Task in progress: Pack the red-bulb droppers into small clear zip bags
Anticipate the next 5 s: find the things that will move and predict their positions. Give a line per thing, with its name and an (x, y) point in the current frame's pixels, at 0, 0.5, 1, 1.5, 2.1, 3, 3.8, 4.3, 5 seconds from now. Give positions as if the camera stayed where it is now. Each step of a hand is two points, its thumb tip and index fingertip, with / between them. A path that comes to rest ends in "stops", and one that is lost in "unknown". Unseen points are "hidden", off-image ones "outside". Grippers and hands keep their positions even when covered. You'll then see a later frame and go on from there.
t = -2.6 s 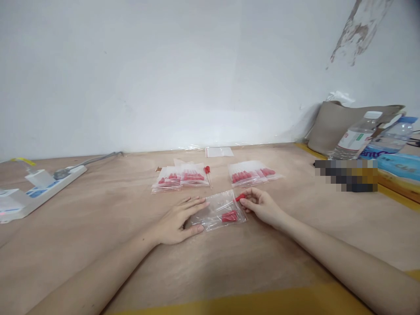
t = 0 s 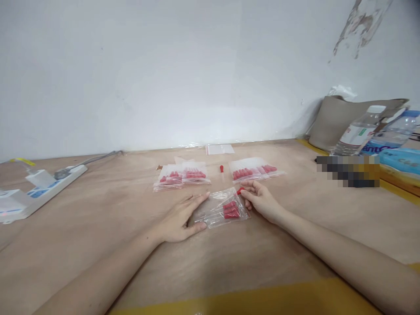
red-bulb dropper: (231, 196) (222, 205) hidden hidden hidden hidden hidden hidden hidden
red-bulb dropper: (222, 173) (222, 173) (222, 173) (222, 173) (255, 179) (232, 193) (233, 194) (225, 199) hidden
left hand: (205, 225)/(210, 195) (206, 226)/(211, 195) (206, 225)/(211, 196) (206, 226)/(213, 204) (207, 227)/(214, 204) unknown
right hand: (240, 191)/(242, 188) (231, 194)/(233, 195) (235, 195)/(233, 196) (220, 174)/(225, 163) (254, 170)/(263, 165) (243, 191)/(243, 184) (237, 194)/(237, 193) (233, 193)/(237, 194) (235, 187)/(235, 190)

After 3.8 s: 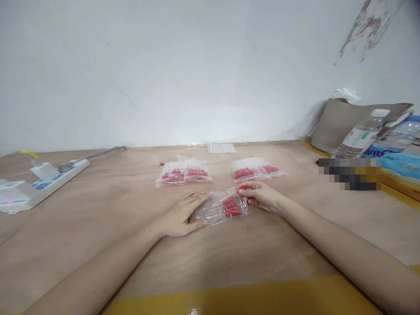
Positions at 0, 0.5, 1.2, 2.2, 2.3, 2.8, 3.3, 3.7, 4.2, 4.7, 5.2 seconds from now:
clear zip bag of droppers: (223, 206) (223, 205) (223, 205) (229, 168) (221, 171) (213, 175) stops
red-bulb dropper: (234, 192) (226, 197) hidden hidden hidden hidden hidden hidden hidden hidden hidden
left hand: (207, 223)/(212, 194) (207, 222)/(213, 194) (207, 222)/(214, 195) (207, 184)/(203, 175) (200, 185)/(198, 176) (211, 191)/(214, 186) (207, 184)/(209, 185) (206, 183)/(203, 186) (207, 182)/(204, 185) (205, 181)/(202, 186) (203, 181)/(202, 186)
right hand: (239, 193)/(238, 191) (234, 191)/(238, 193) (236, 185)/(236, 188) (239, 162)/(244, 163) (229, 168)/(234, 168) (234, 180)/(227, 179) (230, 181)/(230, 184) (230, 183)/(228, 183) (215, 180)/(214, 183) (212, 180)/(213, 183) (229, 177)/(228, 180)

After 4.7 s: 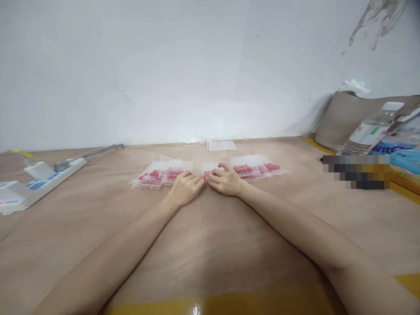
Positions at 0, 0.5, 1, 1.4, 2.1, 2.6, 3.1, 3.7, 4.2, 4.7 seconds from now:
clear zip bag of droppers: (211, 171) (214, 173) (215, 174) (215, 174) (230, 170) (235, 168) stops
clear zip bag of droppers: hidden hidden hidden hidden (204, 170) (213, 173) stops
left hand: (203, 181)/(200, 186) (200, 181)/(200, 185) (207, 184)/(206, 180) (208, 184)/(216, 179) (219, 179)/(217, 169) (204, 182)/(205, 183) (201, 181)/(202, 185) (200, 180)/(200, 184) (197, 180)/(195, 185) (200, 181)/(197, 187)
right hand: (210, 179)/(212, 183) (228, 177)/(227, 179) (234, 180)/(232, 179) (243, 177)/(239, 172) (230, 172)/(226, 169) (225, 181)/(222, 176) (227, 179)/(227, 181) (207, 182)/(207, 182) (210, 179)/(213, 181) (219, 179)/(227, 179)

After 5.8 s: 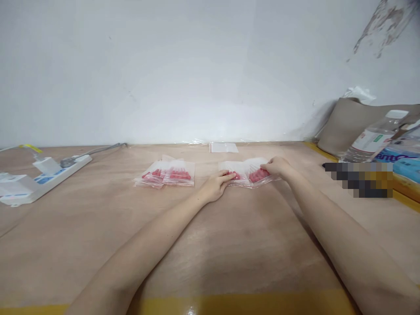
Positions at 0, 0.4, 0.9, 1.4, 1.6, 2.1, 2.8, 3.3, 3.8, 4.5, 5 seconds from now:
clear zip bag of droppers: (232, 172) (242, 171) hidden hidden hidden hidden hidden hidden hidden hidden hidden
clear zip bag of droppers: (259, 171) (261, 147) (213, 174) (214, 176) (214, 176) (214, 175) (212, 174) (210, 174) (210, 175) (232, 159) (247, 170)
left hand: (230, 180)/(237, 175) (242, 182)/(237, 165) (203, 183)/(207, 181) (205, 186)/(207, 186) (205, 185)/(204, 187) (200, 184)/(203, 185) (204, 183)/(201, 188) (201, 182)/(200, 187) (200, 183)/(197, 189) (198, 181)/(198, 177) (199, 182)/(195, 182)
right hand: (262, 167)/(267, 171) (269, 140)/(272, 146) (222, 170)/(223, 169) (221, 192)/(221, 185) (219, 189)/(220, 187) (230, 181)/(230, 185) (214, 182)/(216, 184) (207, 180)/(209, 184) (230, 177)/(231, 182) (245, 164)/(241, 163) (280, 179)/(273, 165)

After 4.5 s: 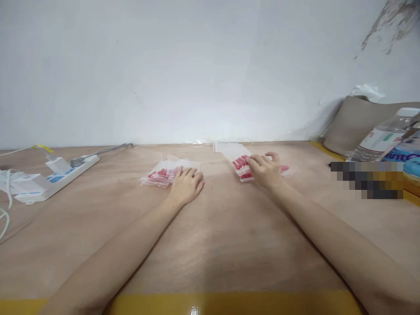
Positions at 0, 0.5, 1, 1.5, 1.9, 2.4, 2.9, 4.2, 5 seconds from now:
clear zip bag of droppers: (236, 158) (252, 169) (252, 169) (252, 169) (252, 169) (252, 169) (252, 169) hidden hidden
clear zip bag of droppers: hidden (276, 167) (258, 147) (212, 175) (216, 175) (216, 176) (215, 173) (218, 175) (242, 170)
left hand: (203, 181)/(203, 176) (204, 181)/(200, 181) (204, 180)/(202, 170) (206, 184)/(209, 184) (207, 184)/(210, 183) (204, 186)/(205, 187) (208, 184)/(205, 186) (205, 183)/(213, 178) (241, 183)/(245, 178)
right hand: (250, 163)/(246, 162) (285, 179)/(278, 165) (265, 147)/(259, 146) (220, 183)/(215, 181) (231, 181)/(230, 184) (234, 182)/(234, 186) (215, 182)/(216, 184) (250, 165)/(249, 164) unknown

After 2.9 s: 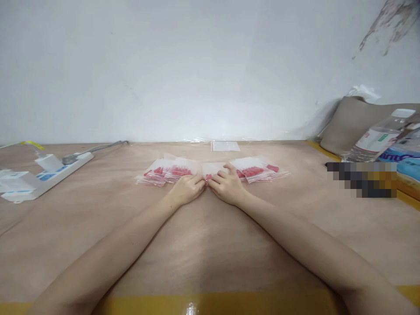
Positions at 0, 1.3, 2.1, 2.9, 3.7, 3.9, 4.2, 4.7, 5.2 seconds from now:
clear zip bag of droppers: (213, 172) (215, 174) (240, 169) hidden hidden hidden hidden hidden hidden
left hand: (205, 183)/(202, 185) (203, 182)/(210, 177) (239, 182)/(243, 177) (214, 189)/(217, 183) (206, 184)/(208, 184) stops
right hand: (213, 181)/(213, 183) (248, 164)/(247, 163) unknown

